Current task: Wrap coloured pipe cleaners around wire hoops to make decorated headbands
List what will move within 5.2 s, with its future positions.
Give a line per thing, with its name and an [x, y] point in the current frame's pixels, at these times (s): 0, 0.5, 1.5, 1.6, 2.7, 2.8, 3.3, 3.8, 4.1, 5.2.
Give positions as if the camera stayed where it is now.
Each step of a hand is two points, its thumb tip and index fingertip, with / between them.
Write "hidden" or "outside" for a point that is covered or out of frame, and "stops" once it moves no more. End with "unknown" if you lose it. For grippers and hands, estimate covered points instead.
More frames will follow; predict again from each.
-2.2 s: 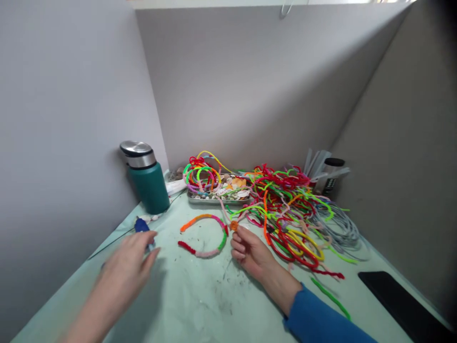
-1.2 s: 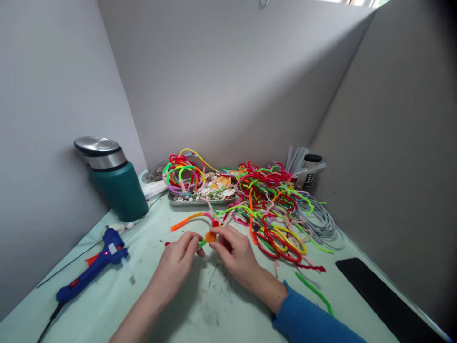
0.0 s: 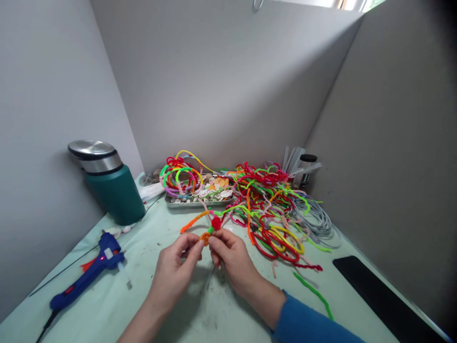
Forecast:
multicoloured pipe cleaner headband: [213, 228] [214, 233] [202, 220] [201, 219] [202, 229] [202, 230] [205, 225] [211, 239] [208, 248] [212, 207]
orange pipe cleaner spiral: [206, 238] [206, 242] [186, 226] [185, 225] hidden hidden [190, 230] [195, 236] [193, 242] [200, 213]
left hand: [204, 243]/[204, 249] [206, 245]/[202, 261] [180, 234]/[182, 221] [179, 232]/[183, 221] [188, 237]/[190, 228] [187, 237]/[191, 229] [194, 236]/[190, 223] [187, 239]/[194, 235] [184, 237]/[190, 230] [192, 232]/[201, 242]
right hand: [209, 238]/[209, 242] [210, 241]/[210, 245] [216, 242]/[216, 252] [219, 235]/[220, 230] [216, 238]/[212, 232] [216, 239]/[211, 232] [222, 233]/[219, 221] [223, 233]/[218, 229] [219, 238]/[215, 234] [227, 223]/[225, 225]

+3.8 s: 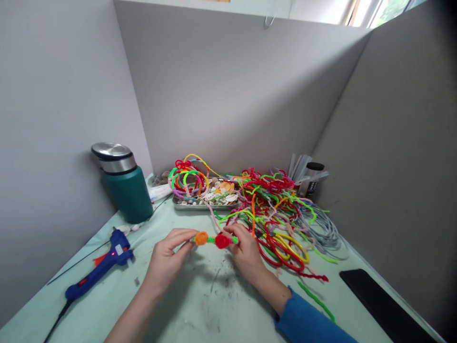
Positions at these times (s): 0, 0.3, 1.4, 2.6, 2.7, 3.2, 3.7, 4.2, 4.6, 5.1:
multicoloured pipe cleaner headband: [217, 241] [213, 250] [219, 211] [199, 216] [205, 212] [205, 212] [202, 211] [199, 226] [202, 212] [202, 206]
orange pipe cleaner spiral: [201, 238] [199, 243] [207, 215] hidden hidden [217, 212] [216, 213] [214, 230] [216, 215] [215, 208]
left hand: [194, 240]/[201, 237] [191, 238]/[197, 231] [200, 234]/[207, 244] [204, 243]/[210, 243] [201, 241]/[207, 241] [180, 231]/[192, 234] [192, 231]/[191, 227] [188, 232]/[191, 234] unknown
right hand: [229, 237]/[223, 232] [224, 242]/[220, 237] [233, 227]/[230, 228] [219, 249]/[214, 241] [226, 239]/[225, 229] [223, 239]/[220, 236] [230, 234]/[225, 235] [228, 239]/[221, 237] [226, 238]/[222, 241] [225, 237]/[222, 243]

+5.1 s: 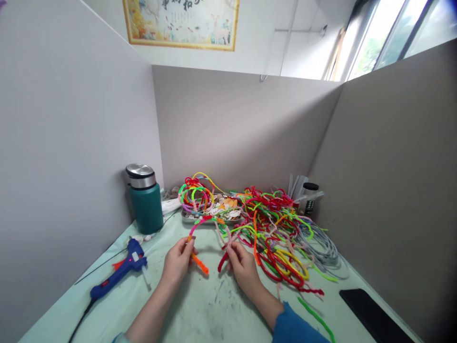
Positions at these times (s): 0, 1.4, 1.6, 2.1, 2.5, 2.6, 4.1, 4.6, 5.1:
multicoloured pipe cleaner headband: [210, 219] [212, 198] [211, 179] [201, 189] [199, 188] [199, 189] stops
orange pipe cleaner spiral: [221, 221] [226, 199] hidden hidden hidden hidden hidden hidden hidden
left hand: [196, 239]/[197, 240] [203, 244]/[197, 239] [203, 245]/[199, 241] [204, 248]/[203, 244] [204, 250]/[205, 246] [204, 250]/[205, 246] [209, 255]/[210, 254] stops
right hand: [229, 248]/[227, 253] [230, 216]/[227, 220] [222, 196]/[219, 200] [212, 196]/[214, 196] stops

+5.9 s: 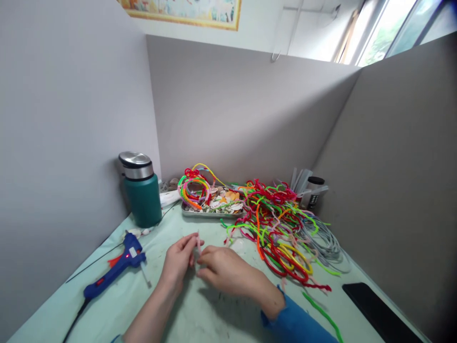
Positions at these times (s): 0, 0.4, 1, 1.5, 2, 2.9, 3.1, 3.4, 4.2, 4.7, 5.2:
pale pink pipe cleaner: [198, 259] [211, 279] [211, 281] [210, 296] [198, 263] [214, 260] [214, 262] [219, 277] [220, 274] [223, 276] [242, 263]
bare grey wire hoop: hidden hidden hidden hidden hidden hidden hidden hidden [322, 226] [324, 202] [273, 244]
left hand: [199, 236]/[199, 235] [208, 242]/[206, 237] [214, 245]/[211, 242] [215, 245]/[213, 251] [196, 232]/[194, 233] [207, 245]/[203, 240] [208, 246]/[204, 241] [211, 247]/[208, 243] stops
right hand: [200, 273]/[200, 274] [218, 239]/[215, 243] [224, 227]/[224, 229] [219, 231]/[218, 235] [212, 262]/[212, 248] [325, 293]/[318, 296] [338, 298]/[330, 293] [332, 252]/[333, 253] [325, 212]/[327, 210] [345, 188]/[341, 190] [204, 297]/[202, 298]

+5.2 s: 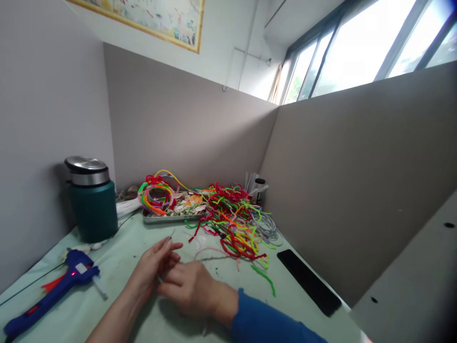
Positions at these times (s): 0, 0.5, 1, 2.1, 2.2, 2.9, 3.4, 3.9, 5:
pale pink pipe cleaner: [204, 252] [199, 278] [206, 273] [208, 248] [208, 247] [211, 246] [212, 246] [212, 249] [214, 252]
bare grey wire hoop: [228, 232] [175, 288] [171, 305] [175, 312] [181, 304] [188, 303] [184, 308] [179, 309] [177, 322]
left hand: [174, 241]/[176, 240] [168, 236]/[169, 238] [169, 244]/[171, 245] [177, 243]/[178, 251] [178, 243]/[178, 251] [180, 240]/[180, 256] [180, 246]/[183, 251] [173, 239]/[174, 243] [175, 257]/[178, 261]
right hand: [169, 287]/[167, 289] [212, 255]/[212, 252] [219, 249]/[215, 249] [185, 232]/[180, 234] [184, 233]/[180, 234] [185, 238]/[183, 240] [187, 233]/[182, 234] [182, 238]/[181, 241] [188, 237]/[186, 241]

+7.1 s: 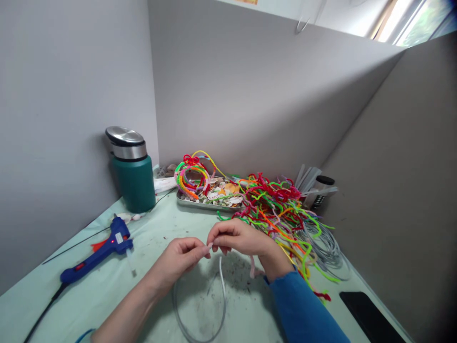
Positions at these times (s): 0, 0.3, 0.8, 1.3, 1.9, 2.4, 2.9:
pale pink pipe cleaner: [252, 264] [252, 264] [263, 269] [249, 261] [209, 243] [198, 290] [228, 284]
bare grey wire hoop: [200, 340] [200, 338] [200, 321] [196, 315] [195, 320] [199, 328] [198, 327]
left hand: [210, 244]/[208, 259] [210, 246]/[207, 258] [208, 243]/[205, 254] [205, 236]/[207, 240] [206, 239]/[207, 245] [207, 239]/[211, 243] [207, 240]/[204, 243]
right hand: [214, 243]/[210, 247] [213, 242]/[211, 242] [217, 250]/[212, 252] [225, 234]/[221, 237] [211, 242]/[212, 248] [216, 231]/[215, 239] [212, 239]/[208, 242]

